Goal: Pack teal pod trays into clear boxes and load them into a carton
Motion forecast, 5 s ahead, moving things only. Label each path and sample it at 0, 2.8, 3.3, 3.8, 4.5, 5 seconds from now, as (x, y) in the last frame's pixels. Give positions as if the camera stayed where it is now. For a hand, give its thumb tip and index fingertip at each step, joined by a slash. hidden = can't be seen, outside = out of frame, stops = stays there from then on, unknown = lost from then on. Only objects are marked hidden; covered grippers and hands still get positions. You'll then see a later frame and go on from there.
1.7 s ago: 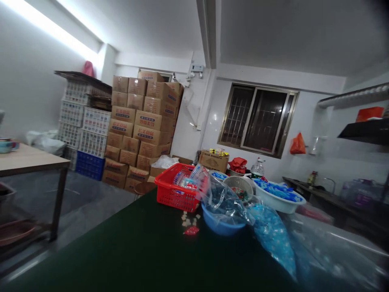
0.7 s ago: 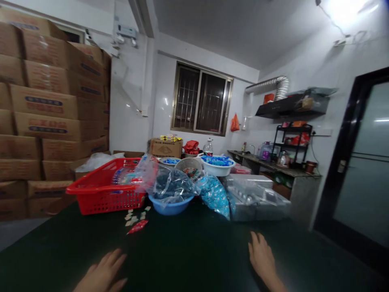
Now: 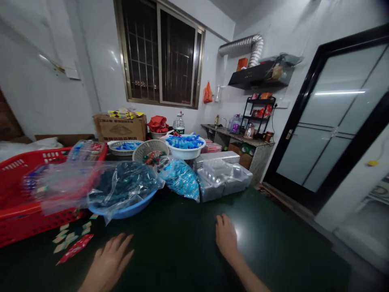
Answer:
stack of clear plastic trays: (214, 168) (214, 168) (214, 168) (215, 168) (157, 232) outside

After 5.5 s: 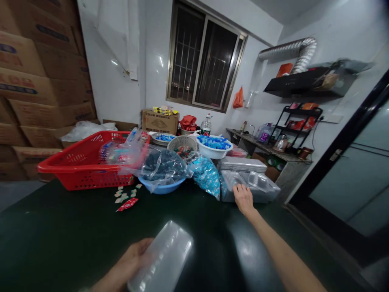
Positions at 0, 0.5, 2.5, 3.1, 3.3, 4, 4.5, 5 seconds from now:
stack of clear plastic trays: (163, 258) outside outside (170, 271) (187, 238) (198, 216) stops
stack of clear plastic trays: (234, 182) (195, 242) hidden outside outside outside outside outside
left hand: (158, 251)/(163, 244) outside/(137, 286) unknown
right hand: (238, 191)/(235, 190) (206, 284)/(198, 279) unknown

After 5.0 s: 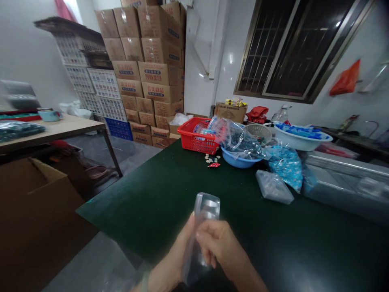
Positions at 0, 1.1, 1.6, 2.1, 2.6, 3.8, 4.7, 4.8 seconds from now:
stack of clear plastic trays: (202, 235) (193, 229) (191, 229) (173, 217) (146, 202) (162, 212) (175, 221) (177, 221)
clear plastic blister tray: hidden hidden hidden (206, 191) (223, 206) (202, 179) (198, 179) (198, 179)
left hand: (192, 212)/(208, 255) (186, 208)/(197, 245) (189, 210)/(198, 239) (170, 202)/(181, 203) (158, 198)/(153, 177) (150, 195)/(174, 194) (169, 203)/(196, 212) (170, 202)/(198, 212)
right hand: (196, 232)/(198, 243) (190, 224)/(194, 238) (188, 222)/(193, 236) (215, 199)/(216, 208) (224, 225)/(219, 229) (203, 190)/(202, 193) (168, 223)/(173, 230) (169, 223)/(175, 229)

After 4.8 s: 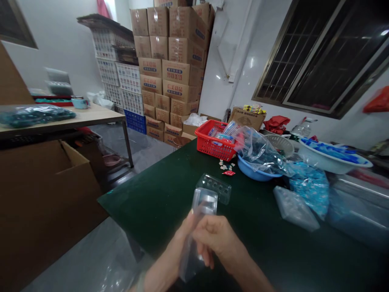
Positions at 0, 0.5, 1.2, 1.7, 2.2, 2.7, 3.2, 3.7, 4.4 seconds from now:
stack of clear plastic trays: (199, 231) (203, 230) (209, 232) (214, 225) (167, 204) (216, 235) (216, 240) (216, 238) hidden
left hand: (192, 209)/(218, 223) (195, 209)/(216, 213) (202, 210)/(225, 224) (222, 216)/(219, 206) (176, 198)/(170, 182) (212, 218)/(222, 214) (207, 219)/(221, 219) (212, 220)/(226, 222) unknown
right hand: (193, 232)/(197, 239) (199, 231)/(202, 240) (205, 231)/(208, 244) (214, 225)/(216, 241) (260, 218)/(258, 223) (207, 249)/(213, 256) (211, 244)/(214, 257) (213, 241)/(216, 255) (203, 246)/(196, 232)

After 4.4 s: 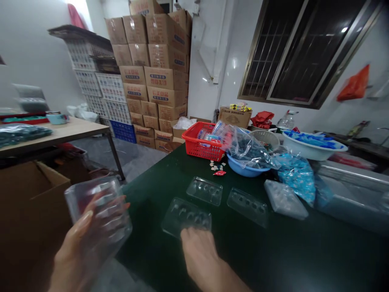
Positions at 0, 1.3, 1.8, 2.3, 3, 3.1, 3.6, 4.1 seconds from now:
stack of clear plastic trays: hidden (192, 238) (196, 240) (199, 240) (171, 222) (170, 224) (180, 226) (187, 229)
clear plastic blister tray: (248, 207) (248, 207) (248, 207) (248, 207) (248, 207) (248, 207) (247, 201) (239, 188)
clear plastic blister tray: (187, 220) (200, 199) stops
clear plastic blister tray: hidden hidden hidden hidden (227, 234) (232, 242) (237, 233) (232, 210)
right hand: (195, 256)/(186, 241) (184, 239)/(189, 247) (190, 239)/(194, 251) (193, 239)/(197, 252) (241, 269)/(234, 274) (248, 275)/(235, 270) (251, 219)/(248, 214) (242, 199)/(241, 201)

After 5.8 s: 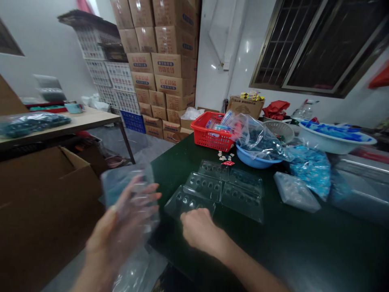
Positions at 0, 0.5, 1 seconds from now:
stack of clear plastic trays: (131, 207) (209, 228) (211, 229)
clear plastic blister tray: (189, 205) (191, 194) (191, 194)
left hand: (113, 202)/(139, 181) (200, 209)/(215, 204) (210, 214)/(217, 202)
right hand: (187, 231)/(187, 233) (199, 240)/(201, 250) (204, 236)/(211, 246)

